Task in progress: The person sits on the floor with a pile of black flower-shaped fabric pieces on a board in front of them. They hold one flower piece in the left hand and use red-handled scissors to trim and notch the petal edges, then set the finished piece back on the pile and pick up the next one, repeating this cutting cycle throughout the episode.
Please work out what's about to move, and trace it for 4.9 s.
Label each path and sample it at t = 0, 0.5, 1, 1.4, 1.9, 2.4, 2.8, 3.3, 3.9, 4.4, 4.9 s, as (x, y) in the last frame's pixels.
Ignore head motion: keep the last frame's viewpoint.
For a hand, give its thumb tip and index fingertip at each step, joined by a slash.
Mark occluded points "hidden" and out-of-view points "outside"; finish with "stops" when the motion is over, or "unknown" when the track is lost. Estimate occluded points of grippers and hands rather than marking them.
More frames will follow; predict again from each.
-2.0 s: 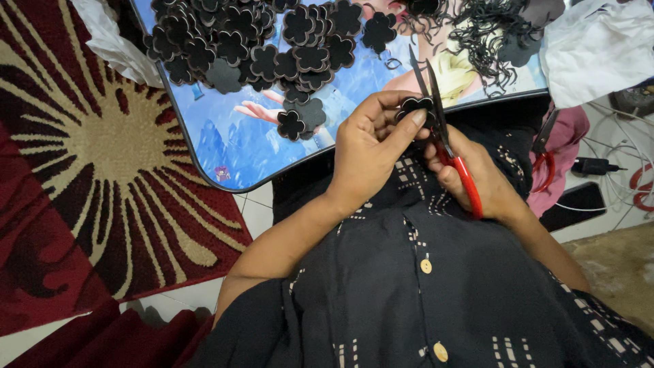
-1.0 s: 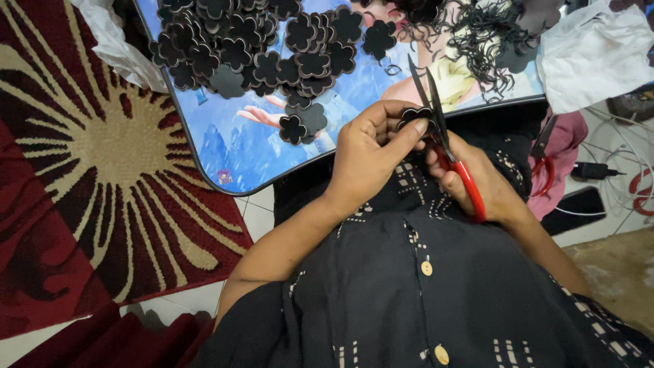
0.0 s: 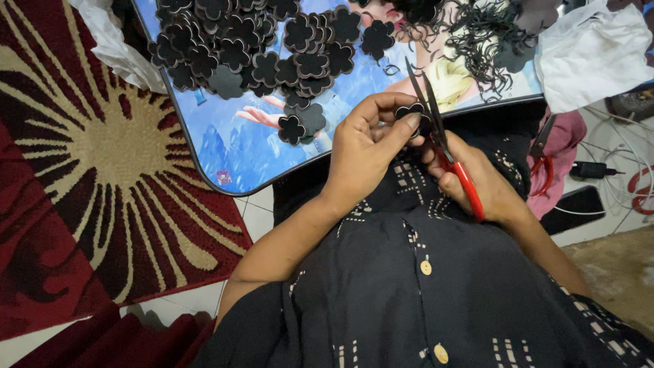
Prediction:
black fabric flower piece: (412, 118) (400, 109) (407, 101) (410, 112) (413, 117) (414, 118) (410, 115) (406, 111) (402, 107) stops
left hand: (411, 121)/(411, 104) (400, 114)/(387, 80) (402, 110)/(391, 97) (413, 118)/(400, 91) (416, 122)/(405, 102) (417, 123)/(407, 102) (414, 122)/(404, 97) (409, 120)/(400, 95) (403, 116)/(392, 91) stops
right hand: (444, 181)/(425, 152) (443, 180)/(428, 154) (441, 182)/(426, 153) (439, 179)/(423, 149) (442, 181)/(421, 146) (444, 179)/(423, 140) (441, 178)/(431, 158) (440, 180)/(438, 168) (436, 180)/(441, 173) (436, 182)/(444, 176) (448, 183)/(431, 162)

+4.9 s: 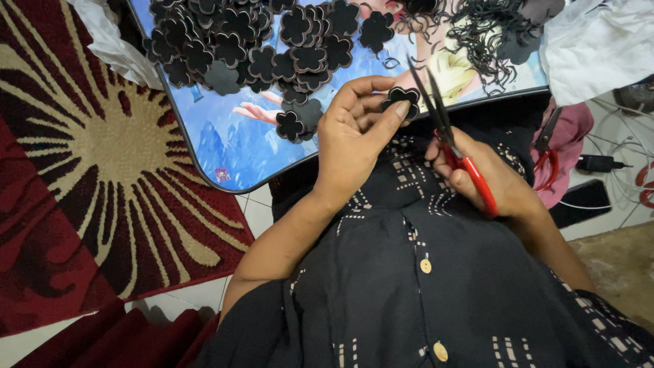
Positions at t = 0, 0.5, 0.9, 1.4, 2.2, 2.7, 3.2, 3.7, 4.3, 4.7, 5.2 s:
black fabric flower piece: (402, 103) (407, 110) (408, 110) (405, 109) (428, 119) (429, 119) (425, 124) (416, 107) (407, 97) (414, 89) (418, 96)
red-handled scissors: (448, 141) (443, 143) (443, 144) (442, 145) (449, 143) (449, 138) (478, 119) (455, 135) (458, 132) (455, 132) (453, 134)
left hand: (401, 109)/(391, 83) (410, 115)/(400, 90) (411, 115)/(399, 89) (408, 115)/(397, 91) (429, 125)/(423, 109) (432, 124)/(426, 112) (427, 126)/(424, 102) (416, 108)/(409, 90) (409, 99)/(407, 73) (408, 100)/(400, 68) (416, 104)/(413, 82)
right hand: (450, 179)/(433, 156) (443, 183)/(429, 155) (439, 179)/(432, 158) (438, 177)/(439, 164) (452, 175)/(420, 134) (451, 173)/(425, 141) (451, 150)/(445, 129) (456, 170)/(428, 146) (460, 167)/(433, 143) (456, 171)/(432, 144) (452, 172)/(431, 147)

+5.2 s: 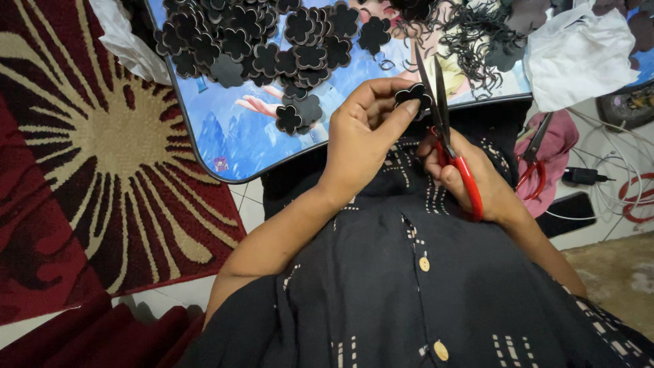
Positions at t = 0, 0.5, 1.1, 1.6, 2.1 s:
right hand: (442, 173)/(424, 151) (442, 171)/(426, 145) (439, 170)/(435, 162) (441, 175)/(429, 156) (444, 170)/(426, 150)

